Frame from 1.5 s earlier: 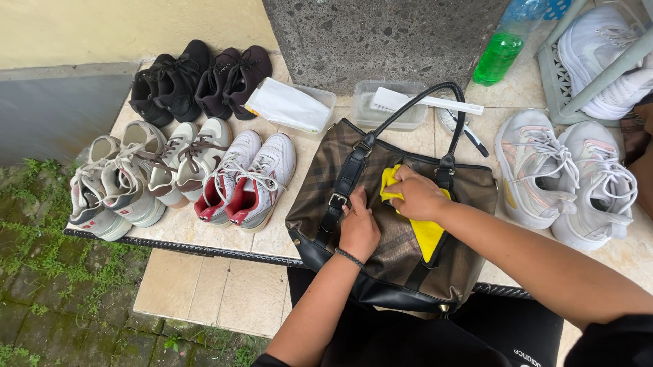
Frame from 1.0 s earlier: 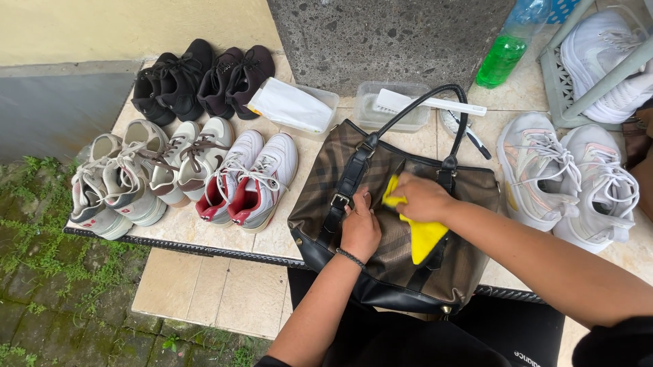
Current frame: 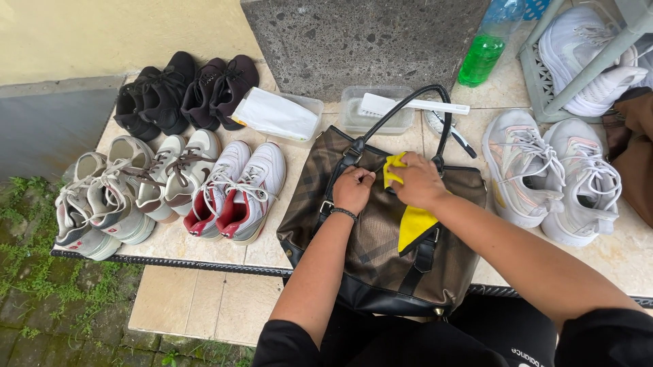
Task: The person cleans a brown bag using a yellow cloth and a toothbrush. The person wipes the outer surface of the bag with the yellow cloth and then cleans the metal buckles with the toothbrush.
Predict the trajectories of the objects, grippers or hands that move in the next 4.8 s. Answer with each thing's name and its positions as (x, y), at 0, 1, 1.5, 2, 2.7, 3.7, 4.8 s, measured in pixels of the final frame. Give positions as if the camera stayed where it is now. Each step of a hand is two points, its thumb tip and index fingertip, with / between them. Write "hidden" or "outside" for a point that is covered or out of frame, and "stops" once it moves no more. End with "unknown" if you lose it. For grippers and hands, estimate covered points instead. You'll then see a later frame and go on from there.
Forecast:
white and dark blue toothbrush: (457, 136) (457, 128) (470, 122) (493, 98) (429, 123) (409, 120) (430, 130)
right hand: (392, 183)/(388, 172) (466, 140)/(476, 126) (479, 133)/(478, 127) (495, 119)/(498, 115) (453, 132)/(446, 125) (423, 123)/(416, 119) (451, 146)/(444, 137)

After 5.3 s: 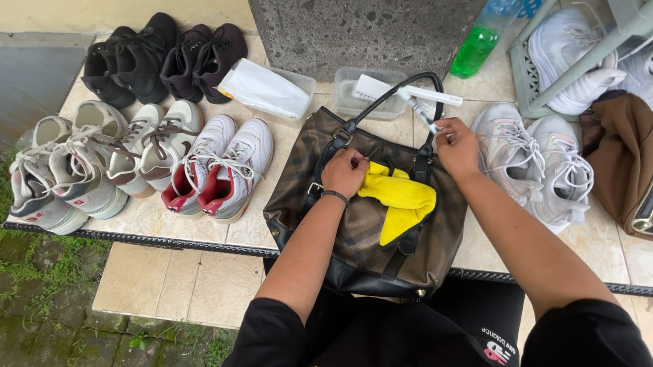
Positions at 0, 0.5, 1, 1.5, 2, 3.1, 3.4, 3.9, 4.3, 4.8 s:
yellow and grey cloth: (398, 198) (409, 205) (388, 179) (346, 178) stops
white and dark blue toothbrush: (422, 116) (419, 125) (428, 116) (449, 178) (467, 213) (435, 249) (433, 249) (435, 254) (434, 248) (441, 226)
left hand: (366, 162)/(363, 164) (410, 186)/(387, 163) (378, 196)/(383, 182) (398, 252)/(402, 241) (406, 210)/(399, 214) (408, 209)/(403, 214) stops
right hand: (440, 139)/(433, 129) (441, 139)/(435, 131) (445, 138)/(439, 129) (461, 199)/(448, 187) (485, 224)/(479, 217) (456, 247)/(441, 245) (455, 247)/(440, 244) (455, 251)/(442, 251) (457, 246)/(441, 243) (458, 234)/(444, 227)

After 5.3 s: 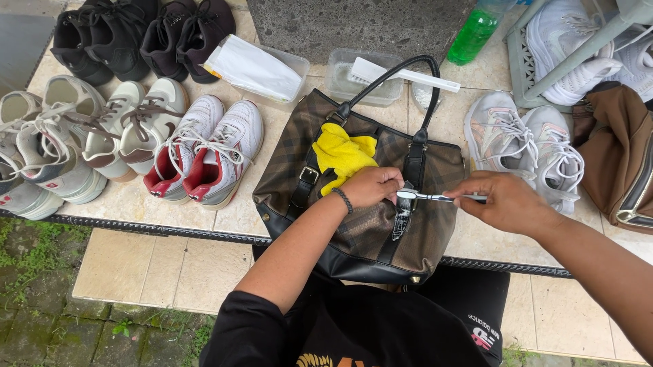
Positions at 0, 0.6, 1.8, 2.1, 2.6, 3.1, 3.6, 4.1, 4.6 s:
white and dark blue toothbrush: (439, 198) (439, 196) (435, 204) (435, 197) (433, 207) (438, 203) (449, 189) (443, 199) (443, 209)
left hand: (401, 183)/(400, 192) (400, 183)/(400, 193) (401, 183)/(403, 190) (399, 184)/(404, 188) (401, 180)/(404, 191) (401, 177)/(405, 192) (399, 176)/(408, 193) (398, 172)/(409, 187) (396, 174)/(410, 181)
right hand: (457, 207)/(443, 200) (456, 207)/(442, 198) (453, 210)/(439, 205) (451, 204)/(444, 200) (452, 208)/(439, 203) (457, 210)/(443, 203) (468, 202)/(456, 193) (463, 202)/(451, 198) (466, 212)/(457, 209)

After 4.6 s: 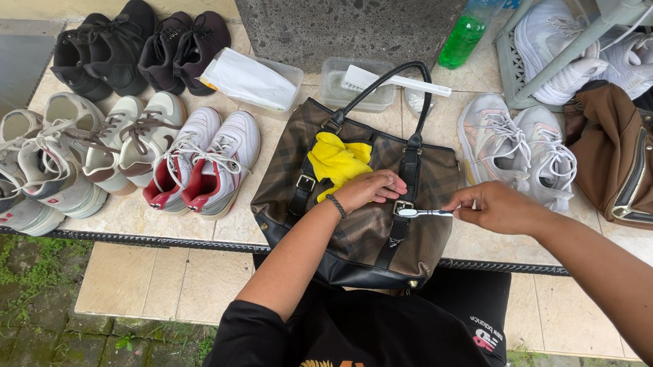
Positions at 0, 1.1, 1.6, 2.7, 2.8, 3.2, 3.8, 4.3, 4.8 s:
white and dark blue toothbrush: (438, 212) (424, 236) (448, 177) (434, 189) (434, 188) (432, 175) (443, 174) (432, 177) (444, 161)
brown plaid handbag with black straps: (355, 199) (356, 198) (359, 197) (360, 197) (360, 196) (360, 197) (364, 195) (365, 195) (373, 180)
left hand: (390, 179)/(405, 185) (389, 180)/(403, 183) (395, 206)/(400, 197) (397, 213)/(397, 201) (397, 213)/(397, 201) (397, 213)/(397, 201) (397, 213)/(399, 202) (398, 213)/(400, 202) (397, 199)/(402, 187)
right hand: (461, 214)/(452, 211) (448, 234)/(439, 232) (466, 186)/(456, 181) (449, 194)/(443, 189) (451, 191)/(444, 187) (447, 182)/(441, 177) (458, 178)/(452, 172) (449, 180)/(442, 176) (461, 166)/(454, 162)

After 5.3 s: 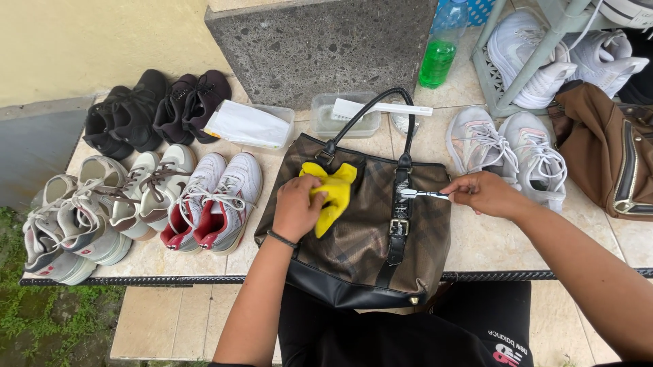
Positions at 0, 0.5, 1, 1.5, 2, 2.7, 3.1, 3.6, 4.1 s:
yellow and grey cloth: (330, 192) (290, 178) (341, 192) (353, 203) (294, 185) (374, 180) (371, 178) (365, 172) (374, 177)
white and dark blue toothbrush: (435, 195) (427, 192) (432, 180) (413, 167) (448, 142) (444, 171) stops
left hand: (324, 191)/(319, 186) (265, 165)/(275, 165) (320, 172)/(327, 172) (337, 171)/(348, 174) (260, 147)/(267, 138) (406, 197)/(401, 200) (412, 183)/(395, 173) (383, 163)/(385, 165) (403, 184)/(395, 180)
right hand: (453, 199)/(444, 194) (448, 196)/(439, 190) (446, 190)/(440, 181) (392, 197)/(395, 183) (423, 160)/(423, 149) (430, 190)/(428, 181) stops

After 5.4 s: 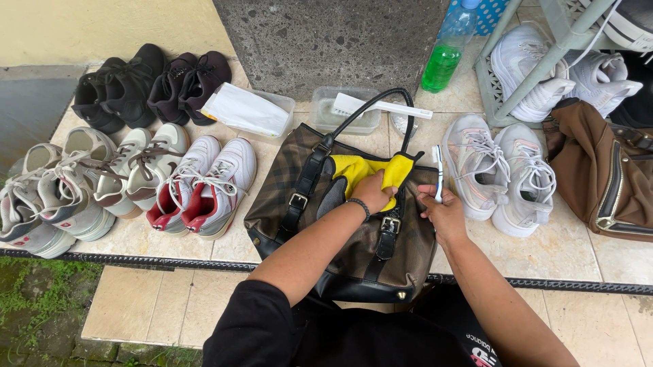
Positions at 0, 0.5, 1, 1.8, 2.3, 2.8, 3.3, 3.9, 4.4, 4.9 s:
yellow and grey cloth: (363, 178) (364, 181) (356, 181) (353, 192) (346, 187) (355, 198) (343, 188) (356, 210) (356, 214) (360, 211)
left hand: (397, 186)/(385, 174) (389, 194)/(392, 188) (377, 193)/(379, 176) (389, 225)/(393, 220) (379, 217)/(384, 214) (386, 239)/(393, 235) (369, 223)/(374, 217) (375, 254)/(387, 254) (367, 252)/(379, 256) (363, 247)/(382, 250)

